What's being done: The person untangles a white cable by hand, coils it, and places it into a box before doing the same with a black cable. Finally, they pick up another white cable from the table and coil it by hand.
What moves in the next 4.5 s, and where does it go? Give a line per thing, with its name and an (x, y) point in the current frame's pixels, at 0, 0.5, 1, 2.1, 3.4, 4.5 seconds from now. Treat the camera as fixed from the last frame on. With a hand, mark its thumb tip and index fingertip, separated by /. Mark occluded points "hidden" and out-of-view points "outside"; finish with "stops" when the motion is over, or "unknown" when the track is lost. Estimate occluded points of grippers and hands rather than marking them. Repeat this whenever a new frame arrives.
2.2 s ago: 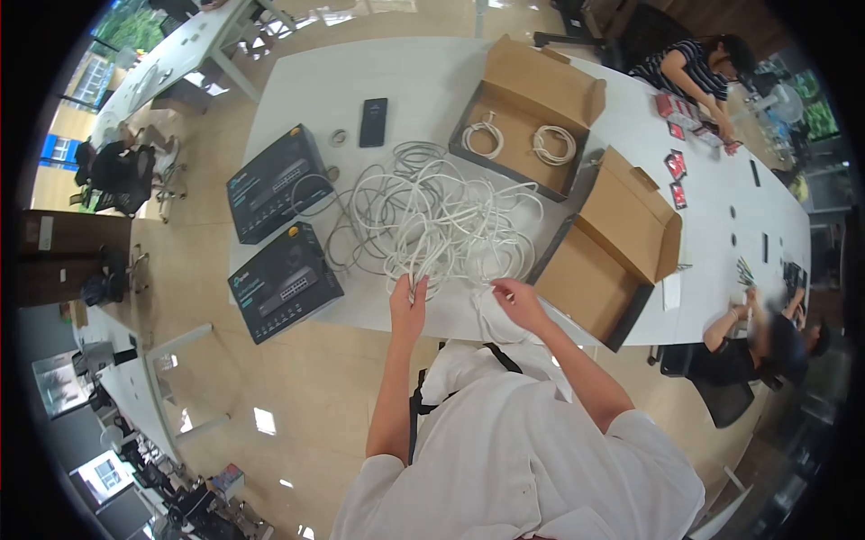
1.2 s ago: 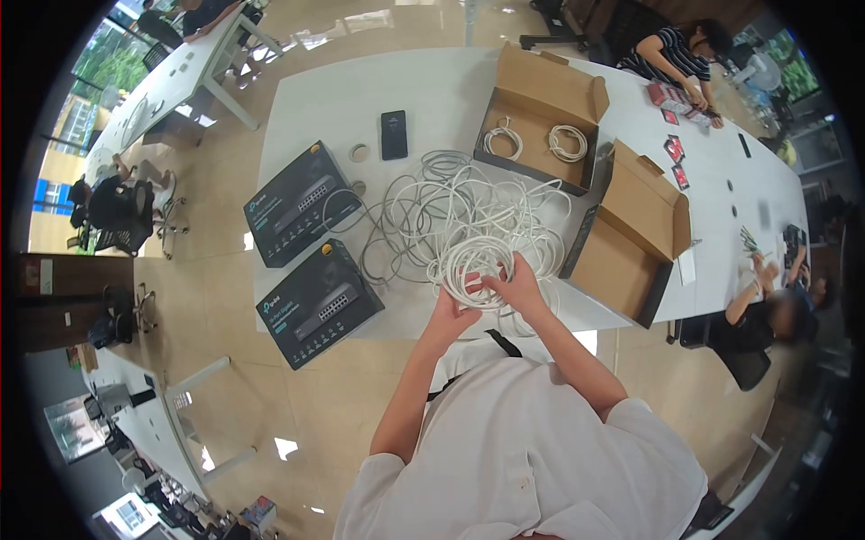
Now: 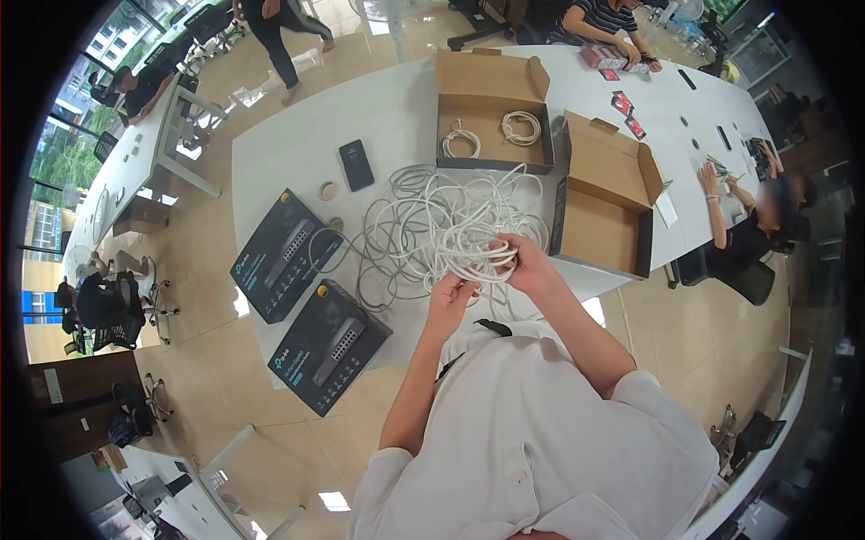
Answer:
long white cable: (476, 246) (516, 234) (525, 244) (522, 239) (504, 233) (502, 238)
left hand: (475, 284)/(475, 267) (517, 270)/(519, 253) (530, 277)/(532, 259) (522, 275)/(495, 233) (456, 249)/(468, 250) (432, 253)/(443, 253)
right hand: (500, 235)/(502, 241) (536, 230)/(543, 240) (539, 234)/(540, 244) (536, 270)/(526, 263) (511, 275)/(518, 256) (678, 190)/(671, 208)

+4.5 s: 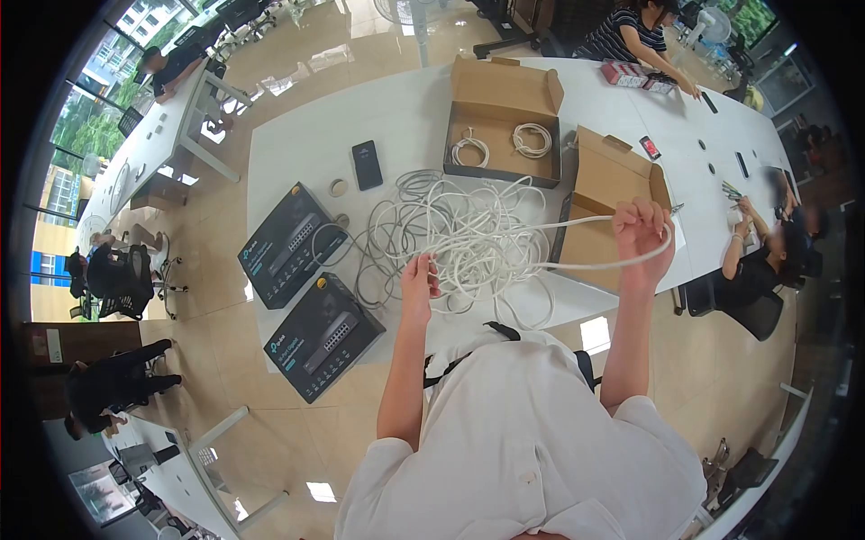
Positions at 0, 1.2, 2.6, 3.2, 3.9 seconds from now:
left hand: (423, 256)/(434, 258) (454, 254)/(447, 268) (446, 249)/(442, 283) (482, 270)/(465, 298) (493, 276)/(475, 301)
right hand: (670, 212)/(661, 231) (552, 256)/(544, 262) (636, 217)/(623, 241) (617, 211)/(608, 205) (595, 227)/(577, 222)

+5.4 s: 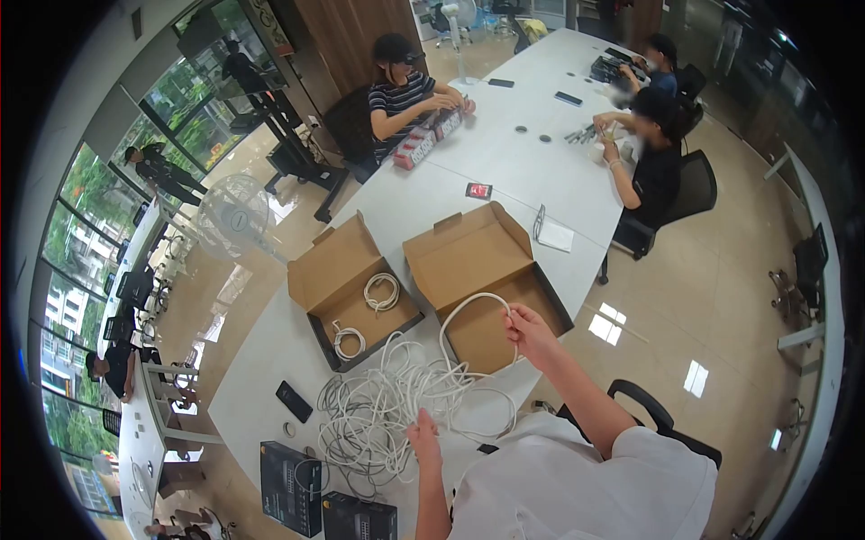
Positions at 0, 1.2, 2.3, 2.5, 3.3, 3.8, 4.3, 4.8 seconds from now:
long white cable: (419, 386) (396, 400) (385, 412) (385, 406) (406, 390) (404, 389) (397, 395) (396, 411)
left hand: (421, 411)/(429, 431) (307, 462)/(310, 455) (305, 451)/(298, 440) (315, 435)/(308, 424) (321, 410)/(318, 400) (287, 422)/(301, 395) (259, 476)/(251, 442) (322, 446)/(335, 435)
right hand: (511, 313)/(504, 313) (579, 269)/(580, 273) (455, 392)/(441, 388) (413, 390)/(399, 374) (437, 333)/(445, 335) (477, 380)/(480, 369) (482, 375)/(478, 369) (435, 356)/(431, 359)

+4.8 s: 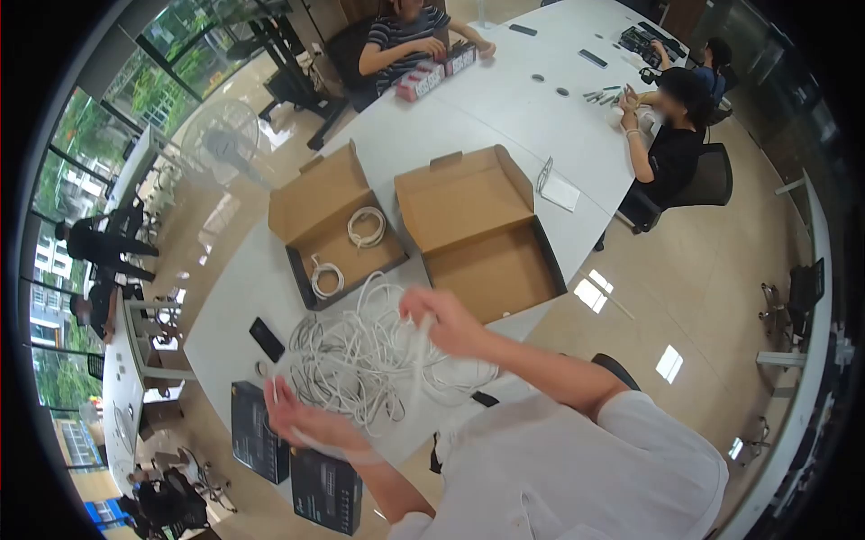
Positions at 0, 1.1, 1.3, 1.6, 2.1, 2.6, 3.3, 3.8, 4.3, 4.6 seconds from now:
black TP-Link cardboard box: (326, 489) (326, 489) (325, 482) (327, 483) (324, 485) (316, 498) (304, 511) (255, 534) (267, 481) (267, 481)
black power cable: hidden hidden hidden hidden hidden hidden hidden (266, 507) (301, 478) (298, 498)
left hand: (281, 408)/(296, 394) (332, 507)/(312, 515) (329, 520)/(326, 535) (327, 524)/(337, 515) (339, 506)/(357, 502) (327, 525)/(347, 515) outside/(356, 533) (273, 514)/(272, 508) (324, 475)/(320, 473) (305, 491)/(296, 486)
right hand: (414, 313)/(410, 315) (329, 459)/(303, 450) (358, 477)/(348, 458) (366, 475)/(360, 457) (376, 477)/(372, 458) (346, 476)/(349, 450) (341, 480)/(352, 463) (265, 490)/(262, 479) (377, 469)/(370, 461) (372, 463)/(368, 455)

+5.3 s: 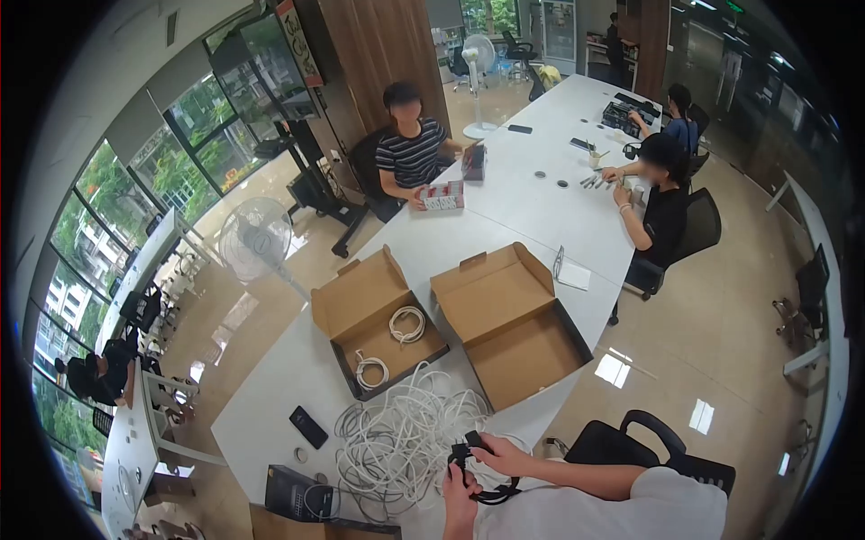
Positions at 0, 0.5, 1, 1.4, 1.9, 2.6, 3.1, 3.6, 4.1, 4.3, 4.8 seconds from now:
black power cable: (482, 475) (474, 459) (469, 464) (467, 454) (418, 464) (417, 466) (445, 460) (470, 457) (476, 455) (461, 449) (464, 423)
left hand: (452, 462)/(462, 466) (444, 448)/(459, 463) (445, 438)/(453, 447) (430, 441)/(441, 452) (373, 453)/(389, 460) (374, 461)/(387, 473) (421, 458)/(429, 469) (435, 465)/(445, 464) (447, 454)/(456, 448) (449, 451)/(460, 443) (479, 427)/(479, 416)
right hand: (473, 451)/(472, 446) (469, 433)/(467, 430) (466, 430)/(464, 451) (467, 436)/(472, 423) (478, 465)/(475, 461) (490, 427)/(477, 440) (485, 419)/(474, 433) (519, 403)/(506, 418) (499, 487)/(488, 480) (491, 483)/(483, 473) (502, 430)/(487, 432)

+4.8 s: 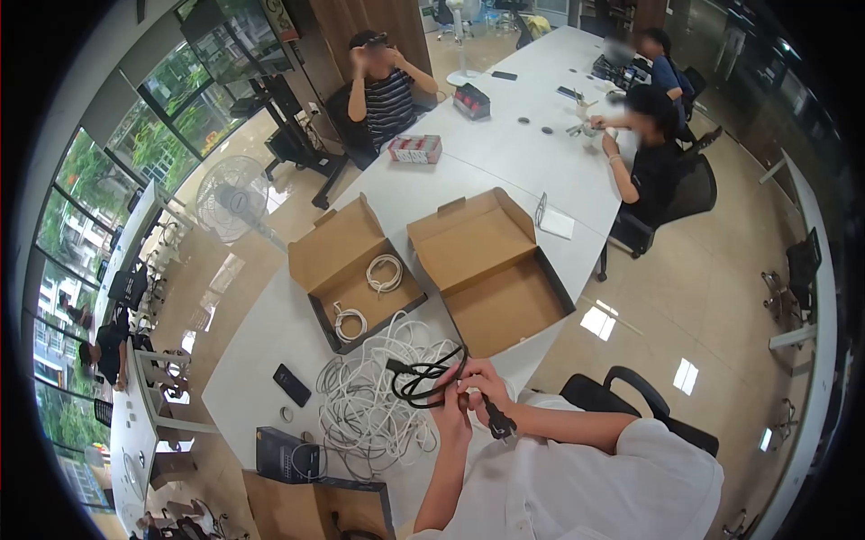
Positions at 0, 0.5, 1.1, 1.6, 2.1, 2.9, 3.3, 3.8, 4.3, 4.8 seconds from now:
black power cable: (432, 378) (456, 341) (416, 339) (399, 361) (430, 357) (483, 354) (458, 360) (376, 393) (337, 423) (339, 403)
left hand: (452, 381)/(453, 369) (470, 360)/(459, 329) (424, 347)/(428, 341) (362, 357)/(373, 341) (401, 346)/(418, 343) (547, 374)/(529, 356) (451, 404)/(450, 393) (335, 401)/(322, 373) (304, 423)/(297, 404) (304, 416)/(318, 411)
right hand: (475, 386)/(460, 387) (492, 331)/(475, 332) (492, 329)/(480, 319) (528, 309)/(511, 301) (453, 380)/(446, 364) (461, 355)/(456, 348) (451, 314)/(440, 315) (376, 421)/(397, 422) (338, 373)/(332, 374) (339, 323)/(340, 327)

